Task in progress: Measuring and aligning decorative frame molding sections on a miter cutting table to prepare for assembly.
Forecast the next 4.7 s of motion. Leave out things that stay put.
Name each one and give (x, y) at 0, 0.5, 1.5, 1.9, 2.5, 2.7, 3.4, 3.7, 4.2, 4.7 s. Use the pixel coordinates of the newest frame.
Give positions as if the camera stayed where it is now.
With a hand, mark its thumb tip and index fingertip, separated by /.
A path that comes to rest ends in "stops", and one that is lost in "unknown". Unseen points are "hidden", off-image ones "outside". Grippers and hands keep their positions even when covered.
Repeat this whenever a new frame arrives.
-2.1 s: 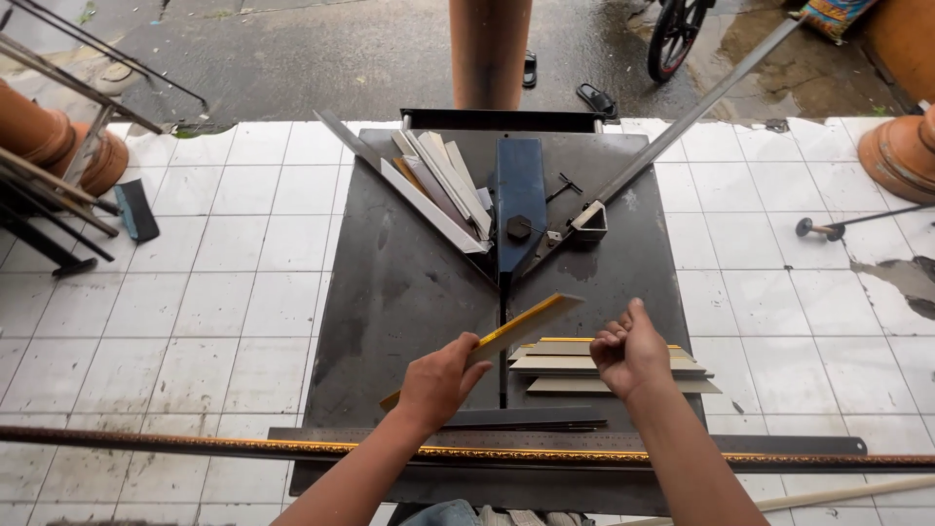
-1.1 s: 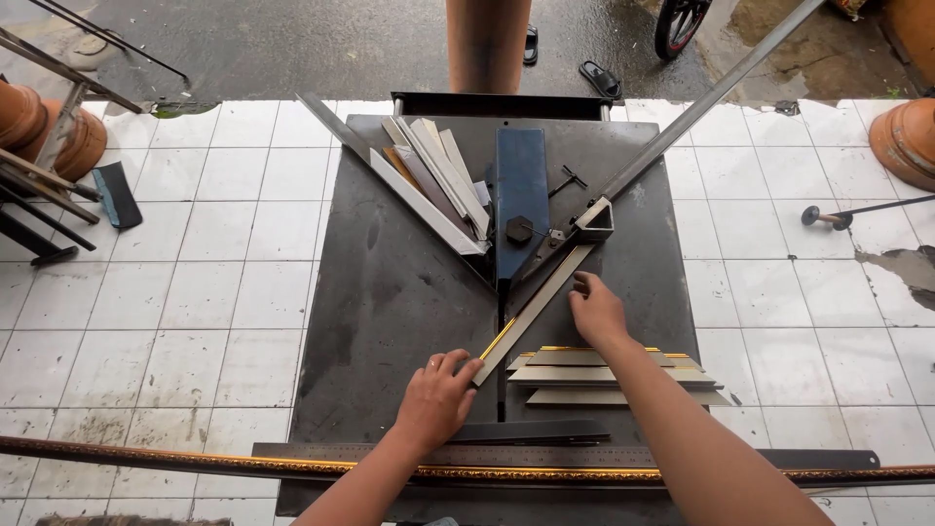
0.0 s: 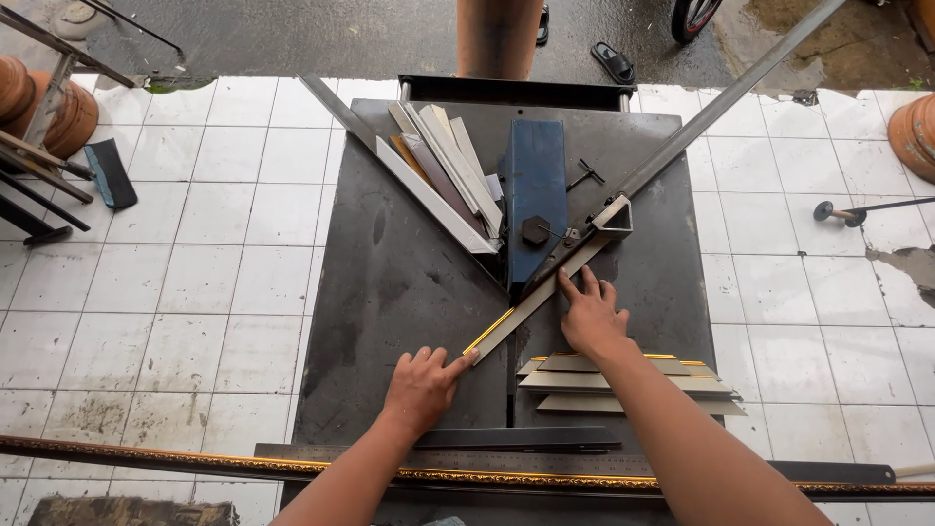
gray molding strip with gold edge: (535, 298) (533, 274) (532, 289) (609, 291) (601, 323) (614, 352) stops
short gray and gold molding offcut: hidden hidden hidden (473, 341) (448, 361) (445, 395) (564, 430) (652, 394) (835, 355) (789, 294)
left hand: (454, 373)/(472, 354) (447, 347)/(473, 322) (459, 373)/(472, 348) (465, 375)/(458, 363) (443, 389)/(431, 362) (444, 416)/(432, 390) (546, 452)/(557, 419) (591, 411)/(583, 421) (707, 378)/(700, 387) (741, 351)/(729, 345)
right hand: (570, 314)/(563, 275) (576, 286)/(561, 247) (565, 307)/(561, 267) (622, 304)/(611, 294) (632, 345)/(622, 325) (640, 380)/(623, 363) (585, 430)/(590, 452) (683, 401)/(677, 415) (851, 371)/(848, 377) (802, 305)/(793, 307)

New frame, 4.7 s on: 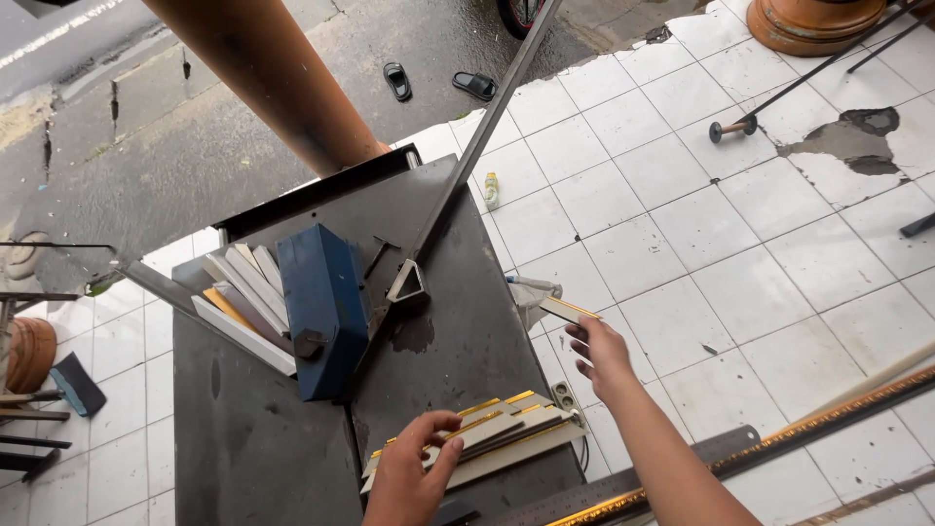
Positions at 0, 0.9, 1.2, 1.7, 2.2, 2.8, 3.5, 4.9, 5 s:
gray molding strip with gold edge: (421, 516) (421, 516) (421, 516) (421, 516) (419, 504) (409, 506) (330, 418) (330, 369) (334, 370)
left hand: (458, 435)/(463, 424) (417, 469)/(418, 487) (350, 521)/outside outside outside outside outside/(225, 511) (267, 481)/(274, 418) (267, 484)/(276, 421)
right hand: (582, 320)/(580, 322) (571, 344)/(559, 340) (470, 420)/(472, 394) (454, 514)/(411, 456) (459, 525)/(422, 459) outside/(383, 522) (292, 503)/(310, 466) (394, 423)/(386, 388) (395, 422)/(387, 388)

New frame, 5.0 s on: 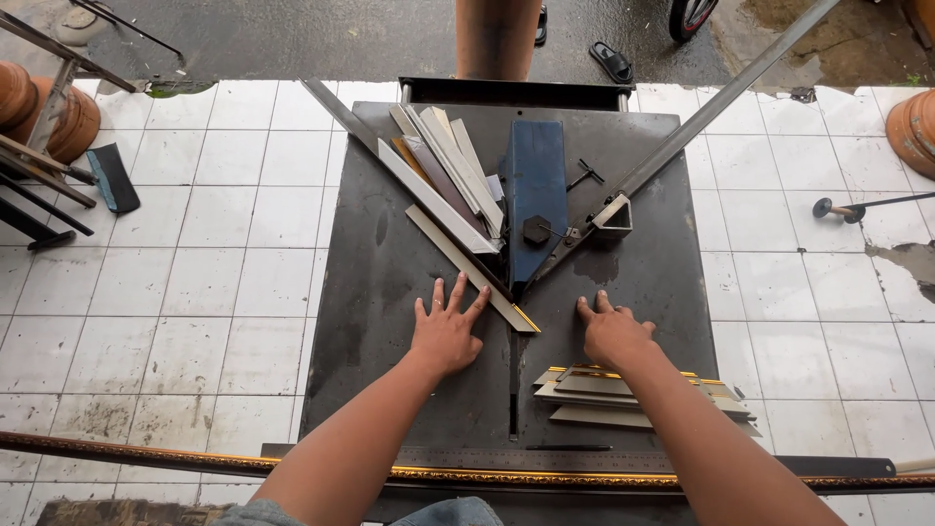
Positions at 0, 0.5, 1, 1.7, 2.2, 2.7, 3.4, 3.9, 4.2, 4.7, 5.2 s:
gray molding strip with gold edge: (472, 269) (472, 268) (468, 265) (462, 265) (437, 328) (492, 349) (670, 369) (657, 336) (640, 336) (647, 354) (576, 320)
tiny triangular molding offcut: hidden hidden (524, 327) (521, 321) (553, 306) (582, 318) (871, 377) (748, 270) hidden hidden hidden
left hand: (468, 342)/(486, 289) (466, 339)/(485, 289) (461, 339)/(483, 291) (468, 343)/(486, 292) (471, 359)/(474, 345) (510, 366)/(501, 349) (777, 350)/(747, 320) (733, 329)/(703, 306) (707, 331)/(684, 307) (740, 338)/(718, 298) (546, 378)/(542, 368)
right hand: (600, 336)/(584, 303) (598, 338)/(581, 303) (589, 343)/(580, 304) (516, 333)/(552, 318) (562, 343)/(576, 340) (575, 333)/(582, 326) (895, 387)/(869, 363) (775, 276)/(751, 261) (753, 272)/(732, 269) (754, 292)/(746, 330) (627, 300)/(622, 309)

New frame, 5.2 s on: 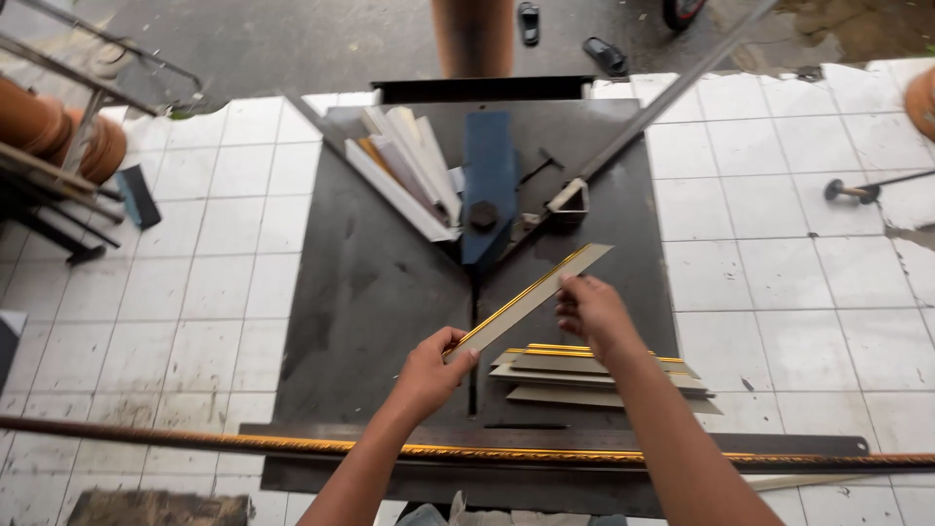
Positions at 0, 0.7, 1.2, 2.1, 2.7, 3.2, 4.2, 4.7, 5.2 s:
gray molding strip with gold edge: (526, 302) (495, 305) (502, 279) (508, 257) (506, 258) (527, 272) (566, 396) (585, 393) (585, 393)
small angled gray and gold molding offcut: hidden hidden hidden hidden (449, 294) (450, 319) (469, 392) (538, 385) (718, 371)
left hand: (473, 353)/(474, 344) (412, 321)/(388, 280) (412, 316)/(385, 279) (411, 297)/(383, 261) (412, 297)/(386, 261) (447, 335)/(439, 320) (466, 406)/(464, 388) (538, 404)/(533, 383) (611, 344)/(614, 369)
right hand: (562, 278)/(560, 287) (496, 319)/(502, 289) (506, 300)/(509, 265) (524, 272)/(513, 241) (520, 270)/(510, 240) (536, 293)/(520, 274) (597, 410)/(580, 394) (603, 401)/(601, 384) (709, 366)/(695, 389)

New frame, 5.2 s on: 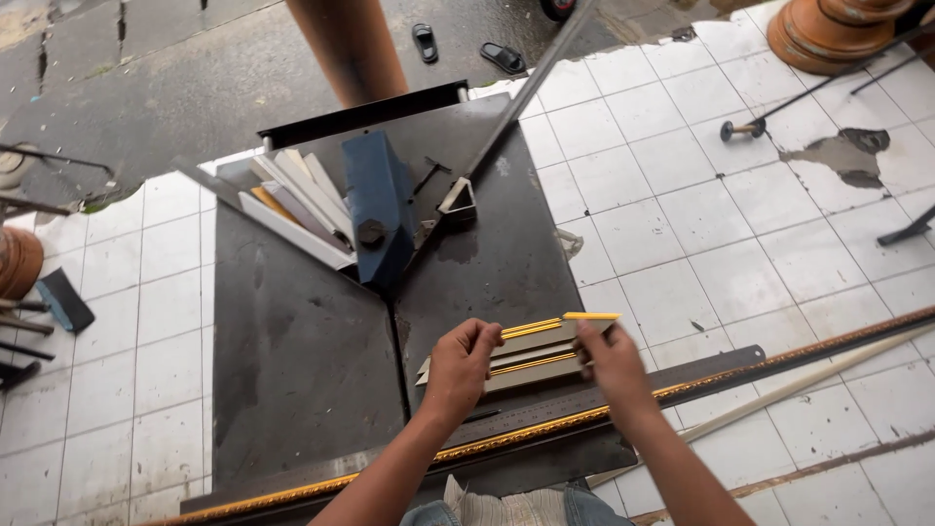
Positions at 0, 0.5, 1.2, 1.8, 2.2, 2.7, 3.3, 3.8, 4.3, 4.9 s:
small angled gray and gold molding offcut: (592, 323) (658, 249) (583, 219) hidden hidden hidden hidden hidden hidden hidden
long ornate brown and gold molding: (467, 451) (467, 451) (467, 451) (467, 451) (447, 436) (433, 399) (421, 334) (433, 328) (438, 325) (467, 315)
left hand: (492, 325)/(502, 346) (594, 281)/(595, 296) (539, 281)/(541, 280) (462, 355)/(466, 343) (362, 497)/(363, 471) (311, 479)/(298, 462) (261, 407)/(253, 391) (321, 357)/(318, 336) (238, 373)/(238, 360) (295, 357)/(295, 333)
right hand: (579, 321)/(578, 345) (664, 250)/(649, 251) (594, 204)/(585, 217) (481, 313)/(478, 306) (433, 491)/(423, 462) (426, 450)/(407, 426) (467, 320)/(450, 301) (475, 301)/(459, 282) (544, 269)/(539, 255) (531, 283)/(523, 267)

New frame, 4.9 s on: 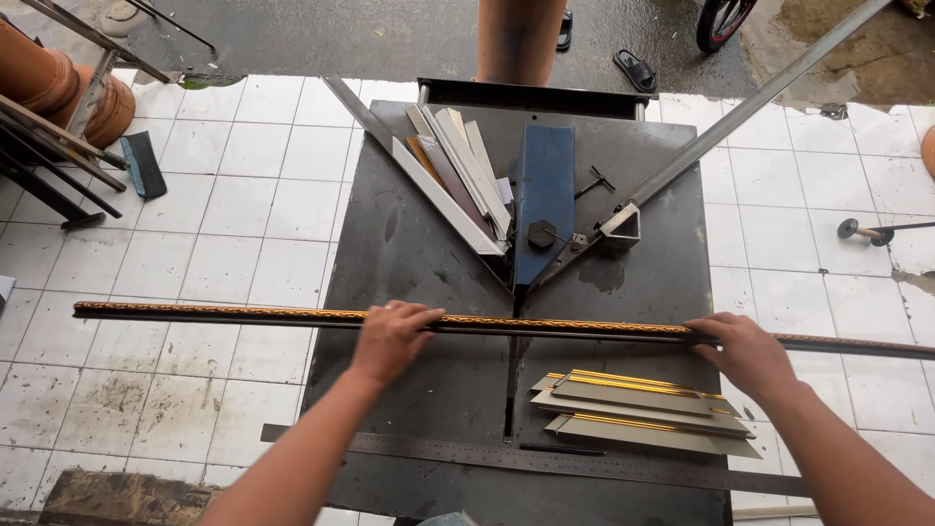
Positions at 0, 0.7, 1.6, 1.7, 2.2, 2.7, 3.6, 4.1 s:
long ornate brown and gold molding: (548, 327) (560, 327) (585, 329) (594, 330) (586, 329) (616, 317) (622, 323) (627, 334)
left hand: (431, 334)/(441, 312) (463, 336)/(471, 315) (395, 320)/(402, 316) (383, 322)/(389, 314) (363, 344)/(367, 336) (429, 315)/(435, 303) (423, 314)/(427, 301) (418, 326)/(425, 309)
right hand: (697, 347)/(688, 326) (719, 356)/(711, 332) (640, 345)/(633, 325) (636, 343)/(629, 323) (618, 340)/(606, 321) (687, 335)/(678, 312) (622, 361)/(617, 339) (544, 423)/(540, 398)

